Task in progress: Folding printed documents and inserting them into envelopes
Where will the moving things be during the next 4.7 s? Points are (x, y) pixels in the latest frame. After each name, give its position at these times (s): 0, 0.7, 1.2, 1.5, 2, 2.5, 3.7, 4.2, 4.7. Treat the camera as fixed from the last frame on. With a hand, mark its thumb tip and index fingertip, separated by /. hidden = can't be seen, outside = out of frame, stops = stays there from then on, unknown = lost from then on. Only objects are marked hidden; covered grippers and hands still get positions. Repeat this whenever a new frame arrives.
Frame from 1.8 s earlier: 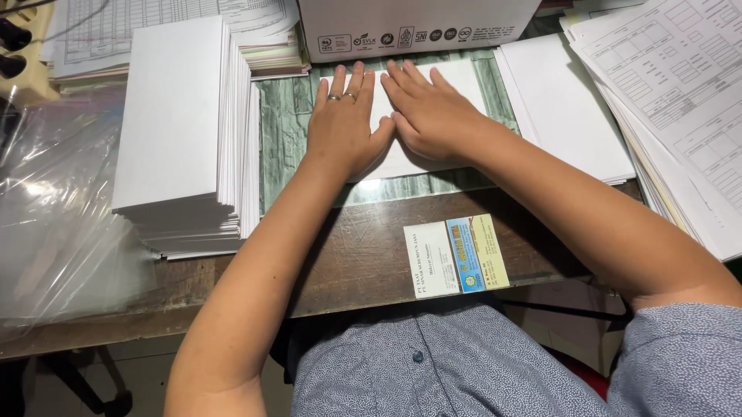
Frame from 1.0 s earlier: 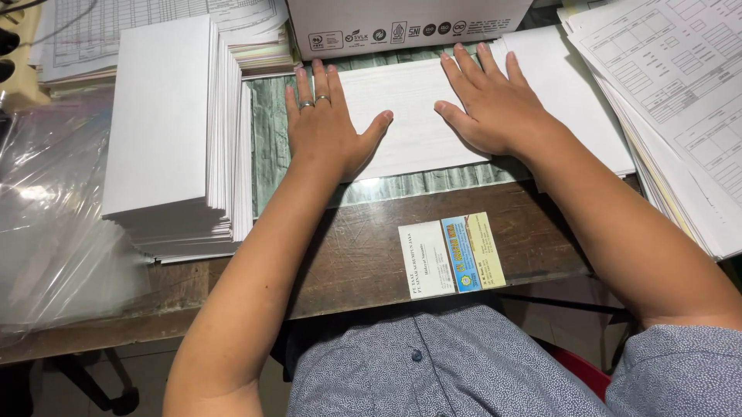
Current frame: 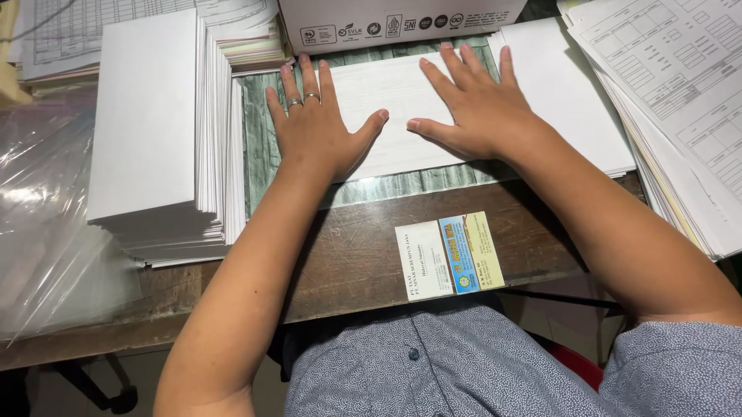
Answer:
white printed paper form: (394, 116) (392, 161) (383, 186) (384, 187) (386, 169) (397, 190) (422, 194) stops
left hand: (387, 111)/(319, 60) (430, 223)/(403, 193) (438, 258)/(414, 201) (410, 208)/(411, 203) (402, 145)/(389, 129) (406, 146)/(391, 126) (419, 125)/(380, 152) (413, 125)/(395, 158) (415, 128)/(399, 162)
right hand: (408, 126)/(423, 59) (432, 126)/(421, 87) (433, 127)/(415, 107) (437, 113)/(418, 103) (420, 113)/(431, 95) (438, 131)/(445, 130) (423, 91)/(416, 98) stops

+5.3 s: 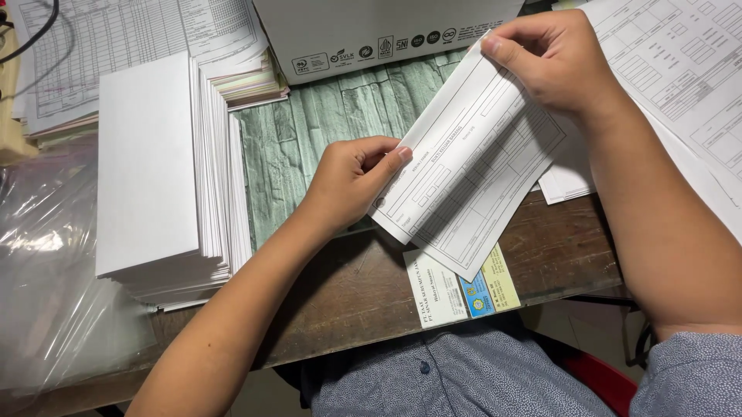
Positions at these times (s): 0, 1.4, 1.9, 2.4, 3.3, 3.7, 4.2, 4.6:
white printed paper form: (473, 156) (504, 145) (505, 146) (502, 147) (499, 139) (475, 156) (467, 155) (462, 167)
left hand: (407, 153)/(418, 156) (411, 197)/(425, 190) (408, 207)/(410, 194) (406, 209)/(405, 200) (403, 191)/(400, 187) (382, 202)/(370, 182) (375, 199)/(386, 178) (376, 194)/(363, 199)
right hand: (484, 43)/(479, 50) (523, 22)/(531, 27) (516, 29)/(521, 30) (516, 30)/(514, 33) (524, 20)/(528, 22) (479, 49)/(475, 50) (467, 54)/(466, 49) (454, 78)/(458, 74)

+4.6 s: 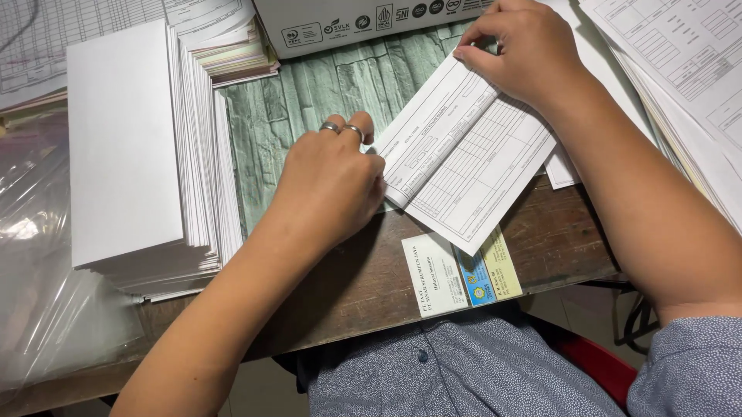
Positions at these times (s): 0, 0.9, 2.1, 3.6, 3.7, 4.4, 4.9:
white printed paper form: (466, 148) (469, 130) (468, 149) (459, 148) (462, 148) (425, 228) (429, 311)
left hand: (376, 176)/(362, 182) (404, 199)/(378, 183) (405, 202)/(374, 185) (439, 298)/(412, 202) (439, 298)/(412, 202) (399, 376)/(374, 248) (321, 409)/(339, 322)
right hand: (460, 51)/(463, 47) (425, 258)/(402, 187) (484, 139)/(520, 71) (448, 235)/(418, 177) (445, 241)/(422, 174) (491, 306)/(490, 189) (518, 301)/(494, 279)

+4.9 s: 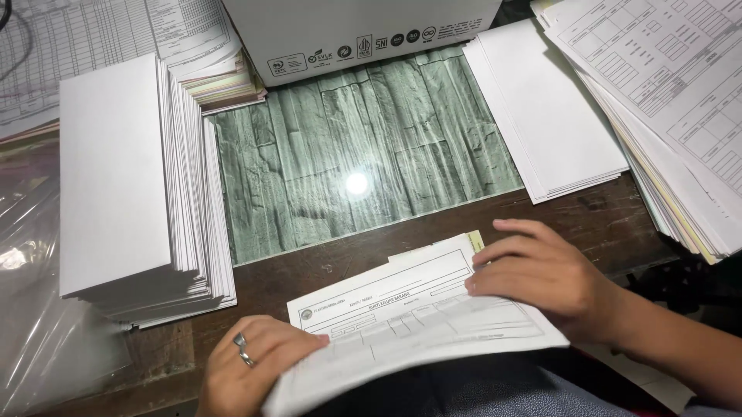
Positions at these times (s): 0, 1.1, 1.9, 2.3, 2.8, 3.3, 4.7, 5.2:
white printed paper form: (412, 327) (367, 176) (379, 199) (385, 208) stops
left hand: outside/(324, 342) (404, 279)/(394, 206) (388, 248)/(392, 228) (393, 246)/(383, 182) (389, 247)/(385, 195) (387, 241)/(385, 202) (367, 235)/(375, 205) (379, 245)/(370, 250)
right hand: (496, 313)/(474, 293) (432, 123)/(416, 93) (440, 159)/(400, 159) (443, 228)/(400, 203) (414, 221)/(400, 203) (415, 238)/(401, 214) (424, 238)/(403, 241) (436, 232)/(410, 236)

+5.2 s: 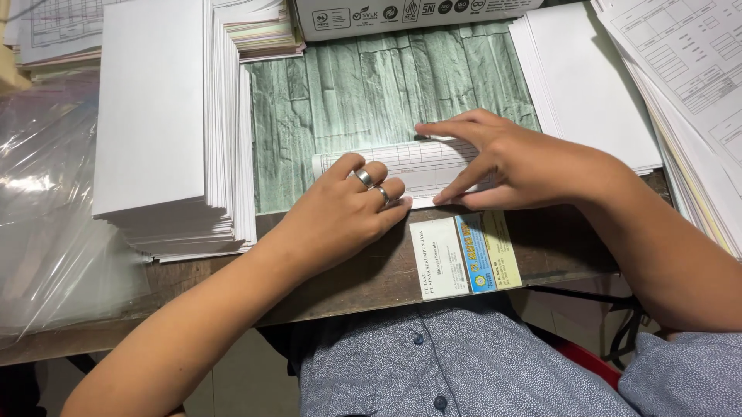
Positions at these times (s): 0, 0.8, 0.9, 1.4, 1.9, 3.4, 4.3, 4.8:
white printed paper form: (417, 176) (405, 175) stops
left hand: (405, 207)/(395, 211) (448, 285)/(410, 203) (448, 284)/(410, 203) (359, 246)/(383, 204) (324, 223)/(339, 202) (398, 268)/(375, 208) (433, 294)/(399, 207) (449, 171)/(451, 136)
right hand: (462, 203)/(436, 203) (491, 184)/(490, 182) (492, 184)/(492, 183) (493, 185)/(489, 181) (492, 185)/(488, 183) (456, 188)/(485, 178) (427, 223)/(426, 145) (449, 203)/(442, 136)

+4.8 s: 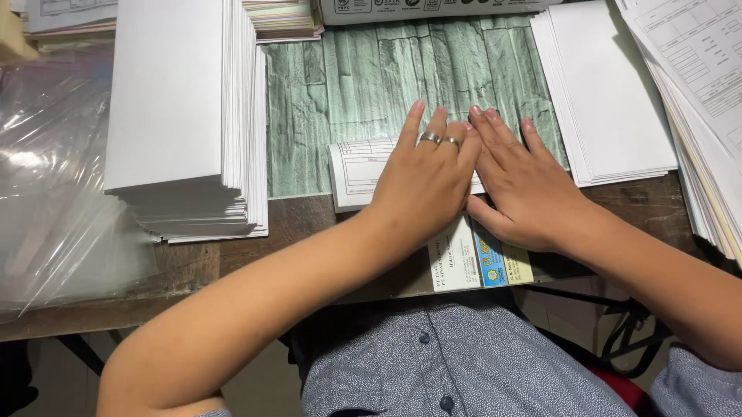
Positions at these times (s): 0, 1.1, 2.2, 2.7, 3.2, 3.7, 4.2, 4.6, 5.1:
white printed paper form: (424, 166) (422, 166) (488, 95) (495, 79) (506, 74) (502, 74) stops
left hand: (469, 163)/(472, 128) (366, 190)/(341, 138) (404, 100)/(404, 97) (395, 86)/(399, 65) (392, 85)/(396, 65) (390, 81)/(396, 67) (381, 75)/(387, 60) stops
right hand: (465, 196)/(462, 128) (470, 183)/(482, 120) (587, 33)/(576, 39) (612, 10)/(592, 18) outside/(603, 10) (624, 2)/(604, 11) (619, 9)/(597, 17) (618, 5)/(606, 4) outside/(617, 4)

